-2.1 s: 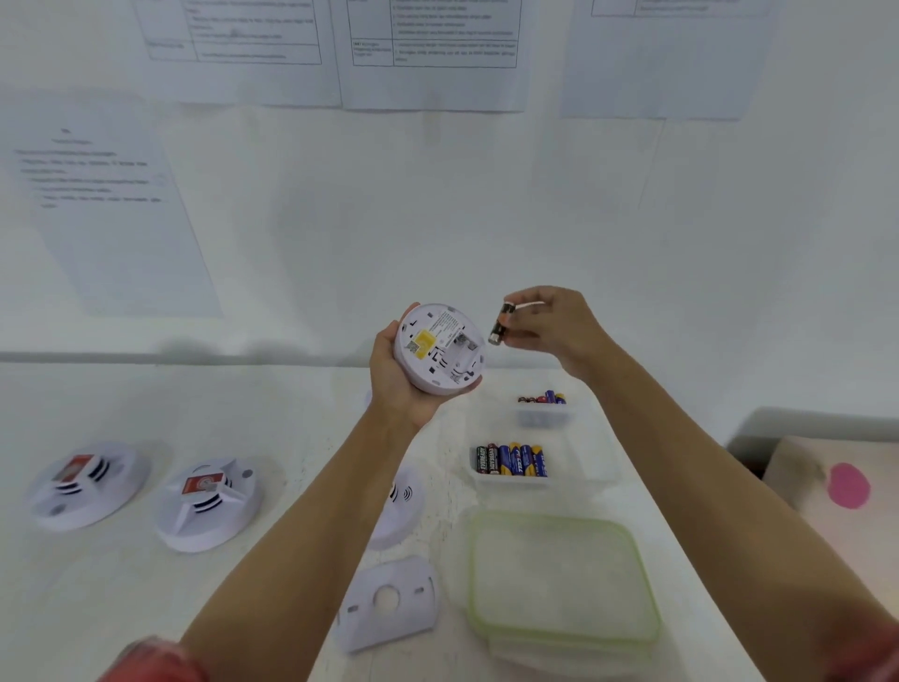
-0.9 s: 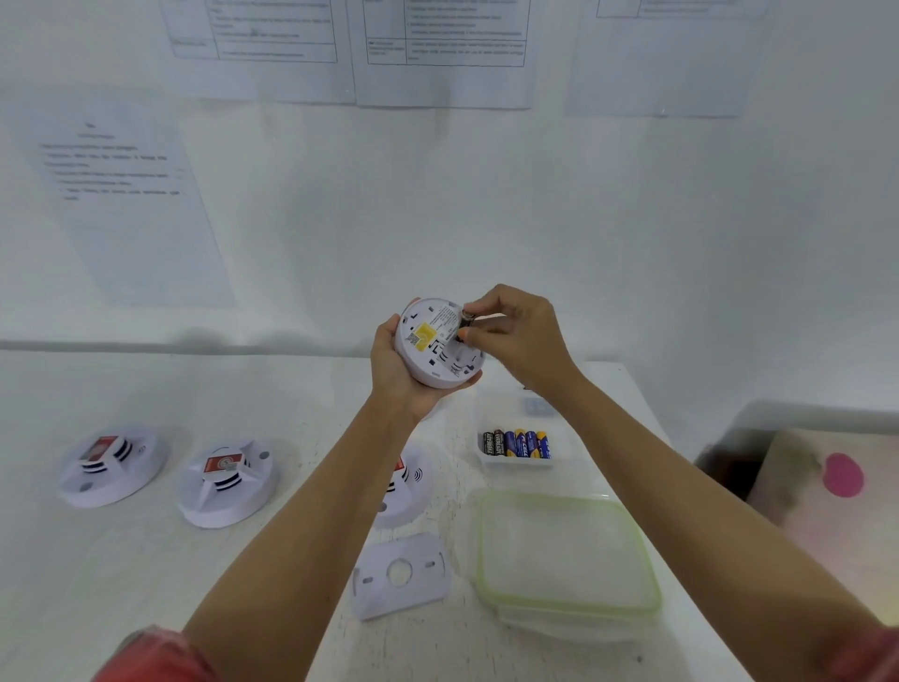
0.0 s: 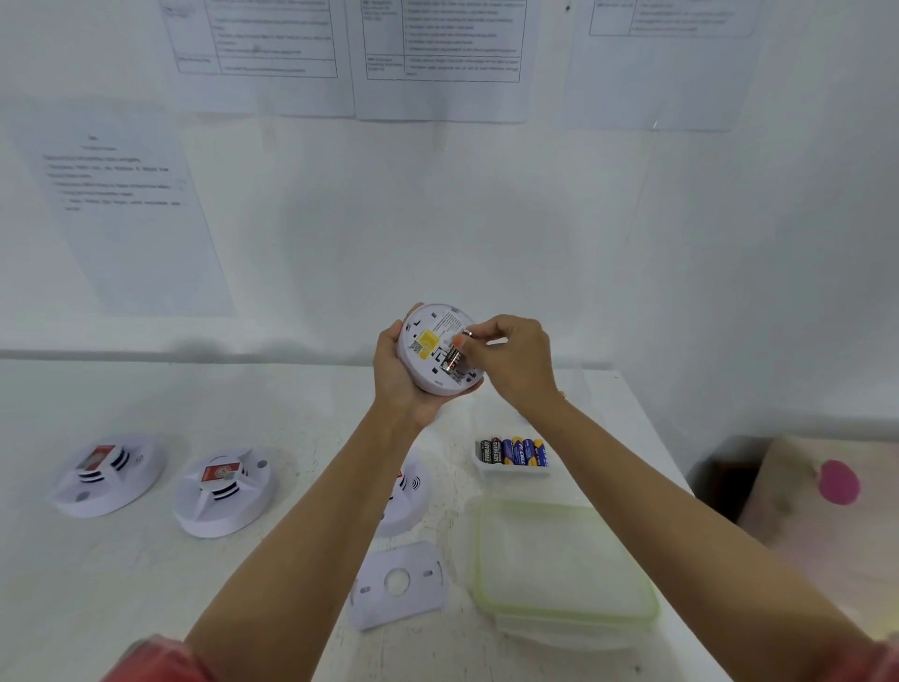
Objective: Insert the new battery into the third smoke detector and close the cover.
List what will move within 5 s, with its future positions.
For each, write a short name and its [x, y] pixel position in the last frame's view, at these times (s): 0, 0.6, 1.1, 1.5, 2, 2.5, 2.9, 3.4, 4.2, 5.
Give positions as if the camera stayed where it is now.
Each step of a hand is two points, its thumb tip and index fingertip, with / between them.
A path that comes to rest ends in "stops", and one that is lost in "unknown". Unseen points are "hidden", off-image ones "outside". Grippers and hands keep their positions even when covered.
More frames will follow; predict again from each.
black AA battery: [455, 353] [453, 367] [455, 364] [454, 356] [452, 363] [494, 325] [462, 355] [456, 366] [454, 366] [450, 350]
left hand: [409, 324]/[437, 305] [406, 336]/[429, 318] [408, 335]/[430, 313] [405, 327]/[427, 303] [403, 334]/[423, 312] [406, 325]/[426, 305] [415, 328]/[435, 306] [412, 333]/[431, 313] [410, 342]/[429, 326] [410, 328]/[429, 313]
right hand: [458, 334]/[467, 331] [450, 350]/[460, 351] [450, 351]/[464, 347] [452, 340]/[466, 333] [447, 352]/[462, 344] [493, 319]/[495, 313] [462, 351]/[462, 354] [454, 349]/[466, 366] [449, 378]/[455, 365] [532, 392]/[532, 390]

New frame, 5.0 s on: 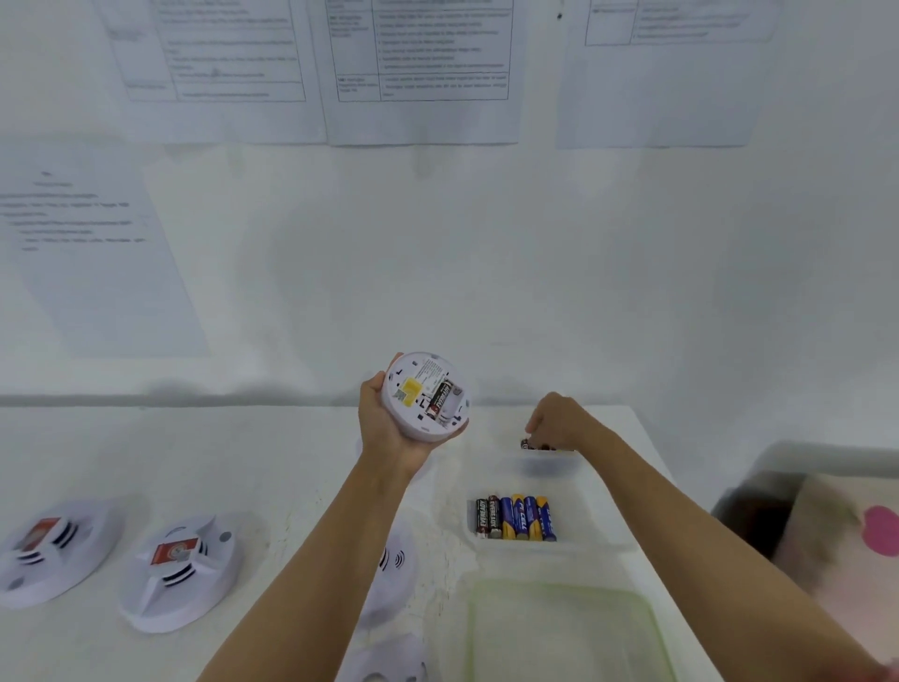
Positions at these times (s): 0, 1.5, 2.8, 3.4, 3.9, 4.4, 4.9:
round white smoke detector: [424, 397] [417, 411] [416, 418] [415, 413] [412, 410] [415, 411] [418, 404]
black AA battery: [438, 398] [428, 421] [429, 424] [427, 421] [426, 416] [430, 412] [435, 407]
black AA battery: [535, 444] [439, 432] [438, 437] [438, 427] [438, 419] [448, 413] [456, 403]
left hand: [393, 373]/[413, 357] [386, 381]/[426, 368] [390, 385]/[420, 373] [389, 384]/[421, 375] [385, 378]/[411, 368] [385, 382]/[406, 370] [389, 377]/[409, 361]
right hand: [533, 438]/[533, 434] [451, 429]/[420, 430] [463, 437]/[439, 443] [465, 428]/[427, 428] [457, 405]/[430, 392] [469, 389]/[461, 391] [472, 381]/[465, 382]

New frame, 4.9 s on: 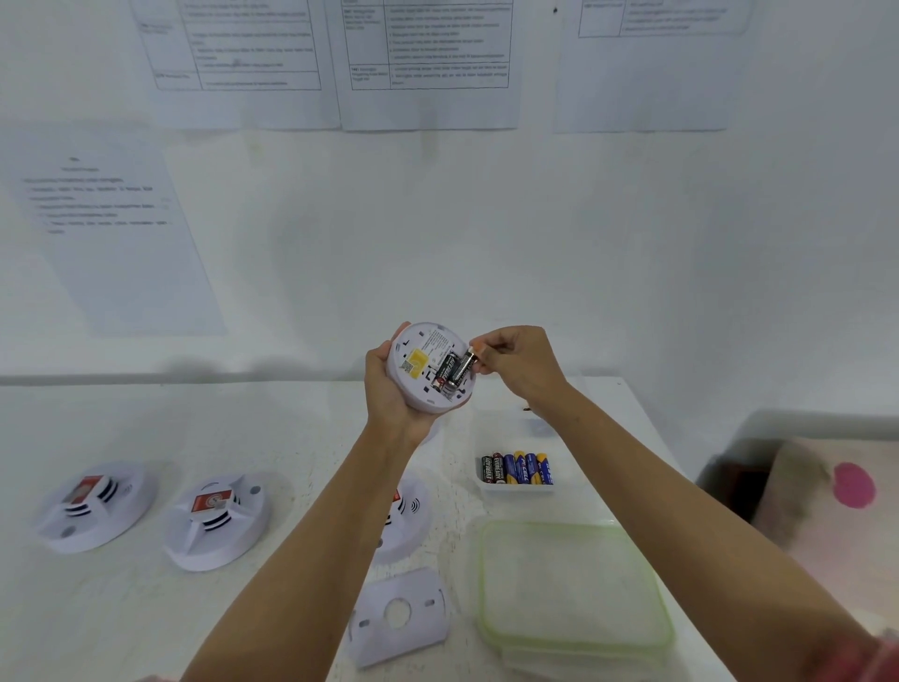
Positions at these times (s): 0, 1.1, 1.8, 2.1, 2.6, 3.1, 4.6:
round white smoke detector: [430, 367] [434, 374] [438, 368] [436, 374] [441, 376] [442, 367] [450, 392]
black AA battery: [445, 370] [448, 378] [452, 374] [450, 378] [454, 381] [457, 372] [462, 398]
black AA battery: [464, 367] [459, 383] [464, 381] [462, 386] [464, 390] [467, 382] [473, 406]
left hand: [403, 343]/[421, 328] [400, 353]/[421, 335] [407, 343]/[431, 324] [405, 349]/[427, 331] [408, 354]/[432, 334] [410, 342]/[429, 324] [421, 365]/[439, 351]
right hand: [478, 346]/[472, 348] [467, 367]/[466, 358] [462, 356]/[479, 365] [466, 360]/[475, 369] [473, 367]/[475, 372] [468, 369]/[467, 345] [484, 374]/[486, 393]

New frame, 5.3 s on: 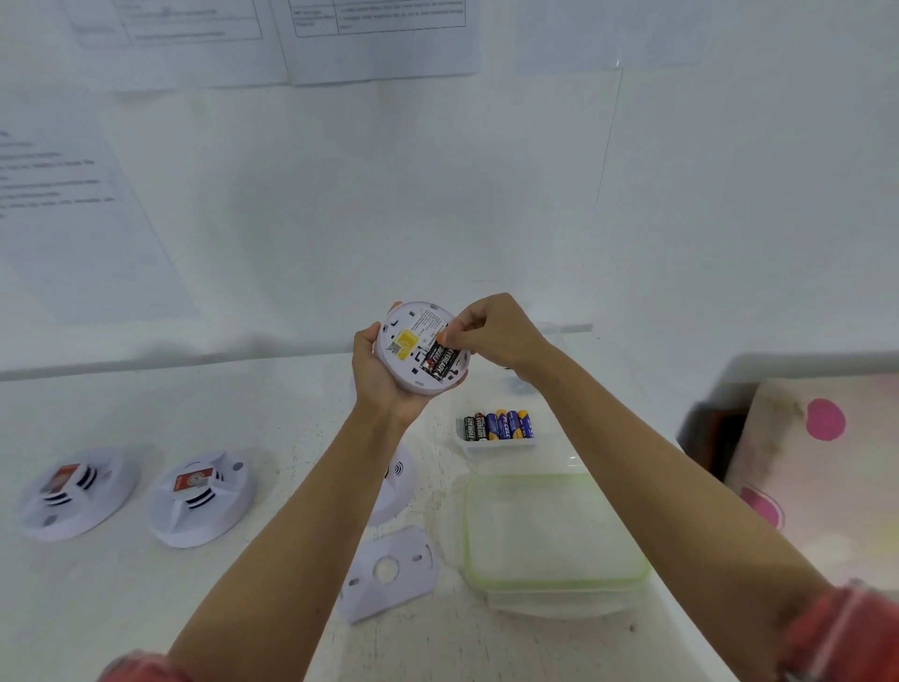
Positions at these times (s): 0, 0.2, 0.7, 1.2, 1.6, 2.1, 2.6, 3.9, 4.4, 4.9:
black AA battery: [434, 356] [436, 363] [434, 369] [433, 366] [435, 359] [427, 360] [427, 359] [460, 307] [454, 326] [440, 345]
right hand: [438, 338]/[445, 342] [434, 346]/[446, 352] [436, 350]/[445, 357] [423, 356]/[439, 347] [429, 377]/[446, 354] [422, 364]/[442, 367] [421, 379]/[423, 351] [460, 302]/[446, 297] [459, 313]/[435, 307] [440, 325]/[438, 331]

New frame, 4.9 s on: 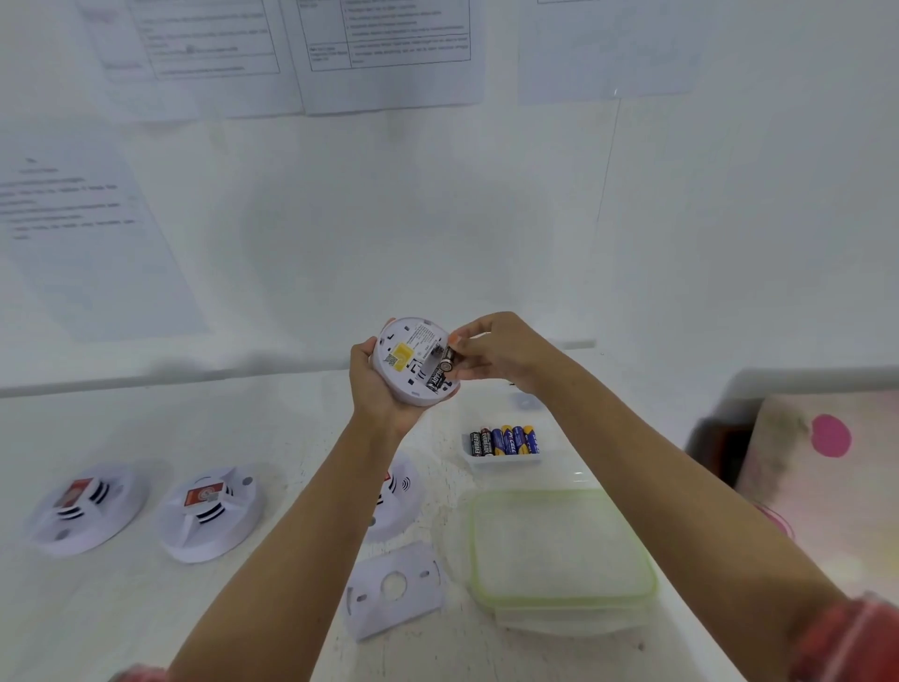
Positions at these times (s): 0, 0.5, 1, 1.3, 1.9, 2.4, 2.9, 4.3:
round white smoke detector: [416, 361] [414, 363] [417, 368] [417, 375] [330, 416] [237, 493] [254, 478] [243, 448]
black AA battery: [447, 361] [427, 368] [427, 375] [427, 382] [345, 420] [253, 501] hidden hidden
black AA battery: [437, 378] [435, 381] [410, 396] [394, 406] [358, 428] [264, 514] hidden hidden
white mounting plate cover: [393, 588] [393, 588] [393, 588] [393, 588] [393, 588] [378, 592] [245, 493] [246, 449]
left hand: [384, 338]/[413, 322] [389, 340]/[425, 331] [394, 344]/[430, 334] [395, 349]/[422, 341] [297, 391]/[332, 366] [205, 453]/[221, 439] [218, 439]/[271, 416] [217, 412]/[230, 398]
right hand: [447, 342]/[445, 347] [438, 371]/[417, 370] [428, 385]/[427, 378] [430, 386]/[433, 388] [399, 565]/[395, 541] [366, 638]/[366, 579] [193, 515]/[219, 460] [225, 510]/[253, 434]

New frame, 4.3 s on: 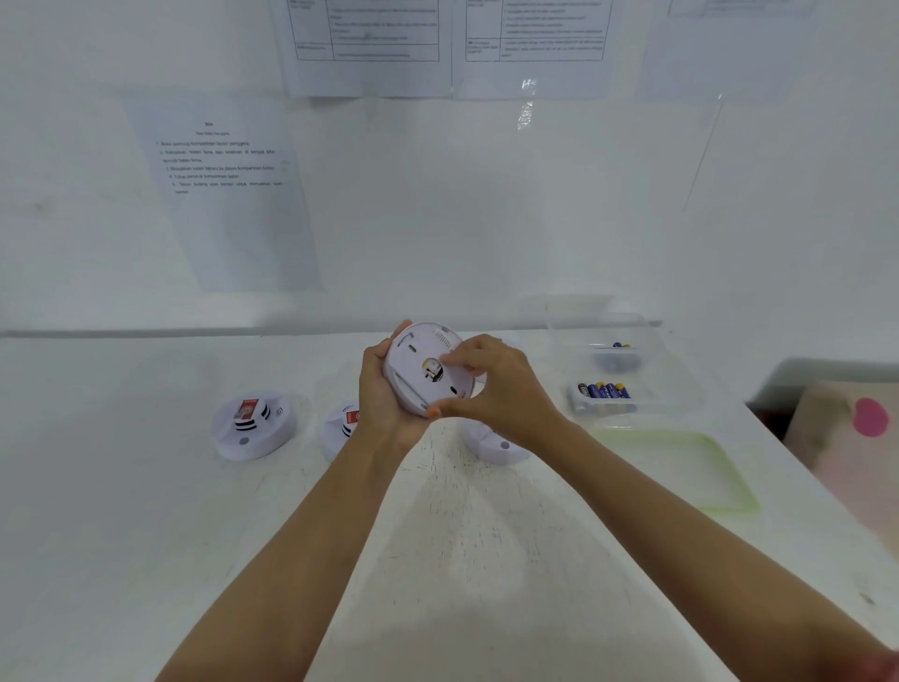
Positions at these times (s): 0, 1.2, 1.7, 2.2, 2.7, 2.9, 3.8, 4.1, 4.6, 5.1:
round white smoke detector: [427, 368] [431, 373] [430, 376] [431, 376] [437, 376] [435, 369] [455, 362] [475, 355] [479, 351] [465, 356]
left hand: [402, 340]/[424, 325] [404, 343]/[434, 330] [399, 347]/[423, 331] [403, 346]/[426, 329] [414, 345]/[441, 336] [405, 338]/[428, 328] [434, 316]/[441, 302] [443, 335]/[442, 314] [457, 344]/[448, 312] [443, 352]/[433, 322]
right hand: [425, 412]/[435, 358] [432, 411]/[443, 355] [439, 417]/[451, 364] [437, 411]/[449, 364] [428, 391]/[447, 334] [423, 388]/[444, 337] [457, 336]/[451, 329] [499, 346]/[478, 326] [495, 342]/[494, 311] [466, 375]/[475, 320]

